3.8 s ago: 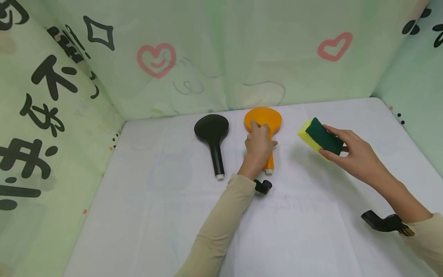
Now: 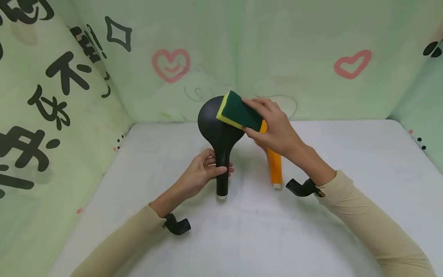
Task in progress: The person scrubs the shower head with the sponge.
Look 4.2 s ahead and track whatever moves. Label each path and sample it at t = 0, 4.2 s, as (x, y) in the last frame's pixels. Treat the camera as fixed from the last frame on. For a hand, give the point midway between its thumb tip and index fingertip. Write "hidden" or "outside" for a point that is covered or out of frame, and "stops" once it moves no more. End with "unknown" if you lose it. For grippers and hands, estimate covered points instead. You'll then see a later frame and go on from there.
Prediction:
black shower head: (221, 137) (232, 118)
yellow and green sponge: (239, 113) (220, 133)
left hand: (232, 163) (234, 148)
right hand: (249, 117) (235, 127)

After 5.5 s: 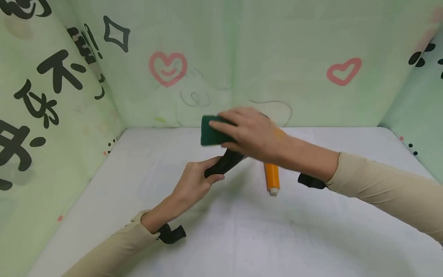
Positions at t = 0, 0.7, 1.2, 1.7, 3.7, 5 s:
black shower head: (234, 152) (241, 149) (226, 129) (220, 117) (226, 113) (204, 134)
yellow and green sponge: (217, 131) (226, 122) (271, 102) (262, 84) hidden (247, 138)
left hand: (229, 167) (237, 160) (219, 159) (236, 151) (228, 157) (184, 132)
right hand: (228, 129) (233, 124) (264, 100) (264, 85) unknown

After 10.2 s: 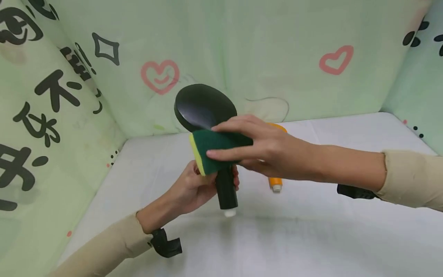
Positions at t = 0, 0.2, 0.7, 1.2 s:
black shower head: (210, 125) (231, 157) (203, 103) (212, 107)
yellow and green sponge: (217, 149) (218, 137) (224, 130) (222, 129)
left hand: (231, 162) (240, 182) (225, 149) (224, 148)
right hand: (230, 155) (231, 145) (229, 135) (225, 136)

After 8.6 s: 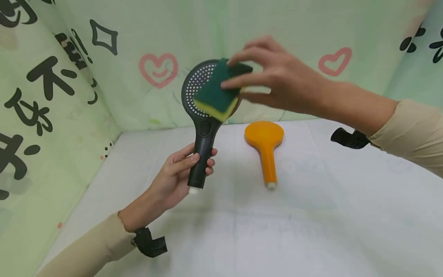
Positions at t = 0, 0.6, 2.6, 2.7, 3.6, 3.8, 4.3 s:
black shower head: (207, 114) (215, 124) (242, 135) (229, 130) (246, 180) (226, 150) (134, 62)
yellow and green sponge: (222, 91) (240, 63) (239, 114) (253, 94) (246, 100) (245, 102) (210, 99)
left hand: (212, 148) (215, 163) (212, 150) (204, 146) (202, 162) (187, 146) (193, 100)
right hand: (238, 93) (246, 66) (245, 110) (248, 105) unknown

